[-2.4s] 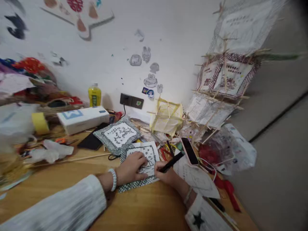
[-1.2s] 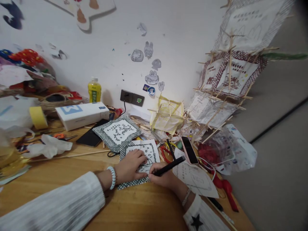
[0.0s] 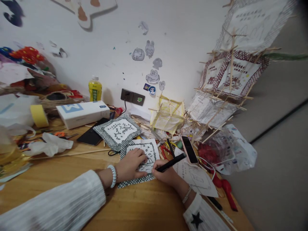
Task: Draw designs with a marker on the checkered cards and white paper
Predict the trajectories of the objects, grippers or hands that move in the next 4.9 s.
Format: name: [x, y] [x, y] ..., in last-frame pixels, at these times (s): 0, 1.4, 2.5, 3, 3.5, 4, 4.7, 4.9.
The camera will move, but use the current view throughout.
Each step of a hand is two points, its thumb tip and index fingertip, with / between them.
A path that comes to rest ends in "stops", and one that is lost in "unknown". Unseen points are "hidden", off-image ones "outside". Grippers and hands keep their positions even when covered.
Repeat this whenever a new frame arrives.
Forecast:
black marker: [171, 163] [173, 161] [172, 160] [173, 158] [173, 157] [172, 159] [174, 157] [174, 156]
right hand: [154, 171]/[154, 174] [156, 168]/[157, 171] [156, 171]/[157, 173] [157, 167]/[158, 169] [159, 168]/[161, 170] [157, 171]/[158, 173] [159, 166]/[159, 168] [159, 166]/[160, 168]

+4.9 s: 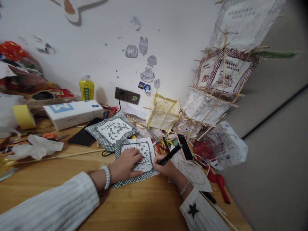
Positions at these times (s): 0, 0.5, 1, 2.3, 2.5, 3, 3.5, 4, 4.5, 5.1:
right hand: [155, 165]/[156, 167] [157, 166]/[159, 167] [154, 167]/[155, 169] [158, 166]/[160, 167] [157, 165]/[159, 166] [155, 166]/[157, 168] [158, 163]/[159, 166] [158, 162]/[160, 164] [159, 160]/[161, 162] [157, 162]/[159, 165]

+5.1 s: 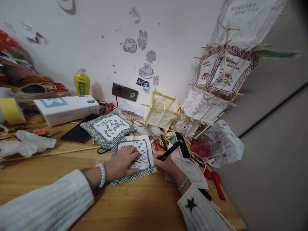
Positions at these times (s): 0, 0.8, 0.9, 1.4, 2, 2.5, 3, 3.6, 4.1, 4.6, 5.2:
black marker: [169, 151] [168, 151] [167, 151] [170, 152] [170, 151] [171, 149] [170, 156] [169, 160] stops
left hand: [139, 169]/[139, 160] [139, 170]/[139, 160] [139, 170]/[139, 160] [140, 169]/[139, 160] [139, 170]/[139, 161] [138, 170]/[138, 161] [135, 178]/[146, 174] [138, 186]/[149, 180] [139, 185]/[148, 180] [138, 186]/[148, 181] [138, 185]/[150, 179]
right hand: [154, 160]/[157, 163] [156, 163]/[159, 164] [156, 163]/[159, 165] [155, 159]/[156, 162] [156, 161]/[158, 163] [157, 161]/[159, 163] [153, 164]/[156, 167] [152, 170]/[153, 174] [153, 167]/[155, 171] [156, 163]/[158, 167] [153, 169]/[155, 172]

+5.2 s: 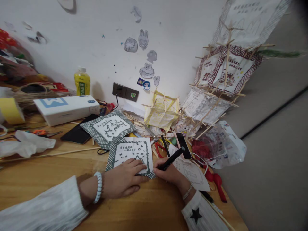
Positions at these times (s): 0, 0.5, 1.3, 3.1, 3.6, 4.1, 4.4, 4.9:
black marker: [171, 160] [172, 157] [174, 155] hidden [183, 161] [177, 162] [177, 160] [162, 163]
checkered-border card with mountain drawing: [130, 158] [130, 158] [130, 158] [152, 149] [147, 169] [148, 163] [151, 159] [147, 162]
left hand: [139, 187]/[151, 180] [138, 187]/[151, 182] [139, 187]/[151, 181] [139, 157]/[140, 152] unknown
right hand: [154, 171]/[156, 174] [155, 166]/[158, 170] [158, 164]/[160, 167] unknown

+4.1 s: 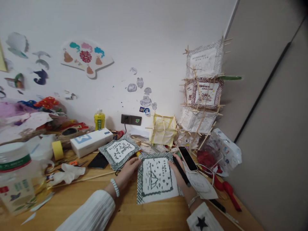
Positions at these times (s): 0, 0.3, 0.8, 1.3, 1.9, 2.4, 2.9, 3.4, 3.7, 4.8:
black marker: [181, 171] [182, 171] [169, 175] [164, 176] [164, 178] [164, 178] [164, 178] [164, 177] stops
left hand: [143, 160]/[145, 161] [149, 175]/[149, 170] [148, 176]/[150, 174] [142, 189]/[147, 182] [141, 189]/[147, 186] [139, 189]/[144, 186] stops
right hand: [172, 162]/[172, 154] [175, 158]/[178, 151] [152, 179]/[151, 179] [147, 183]/[151, 186] [148, 184]/[150, 187] [148, 184]/[149, 186] [149, 184]/[150, 187] [150, 186]/[152, 188] [150, 183]/[153, 186] [152, 183]/[153, 185]

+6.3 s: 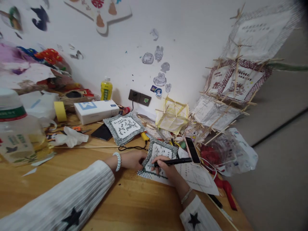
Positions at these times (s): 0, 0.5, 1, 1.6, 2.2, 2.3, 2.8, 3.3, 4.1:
right hand: [157, 162]/[153, 163] [153, 167]/[156, 170] [154, 169]/[157, 172] [153, 169]/[155, 174] [153, 170]/[155, 176] [153, 170]/[155, 175] [152, 168]/[155, 172] [153, 167]/[156, 172] [149, 170]/[152, 174]

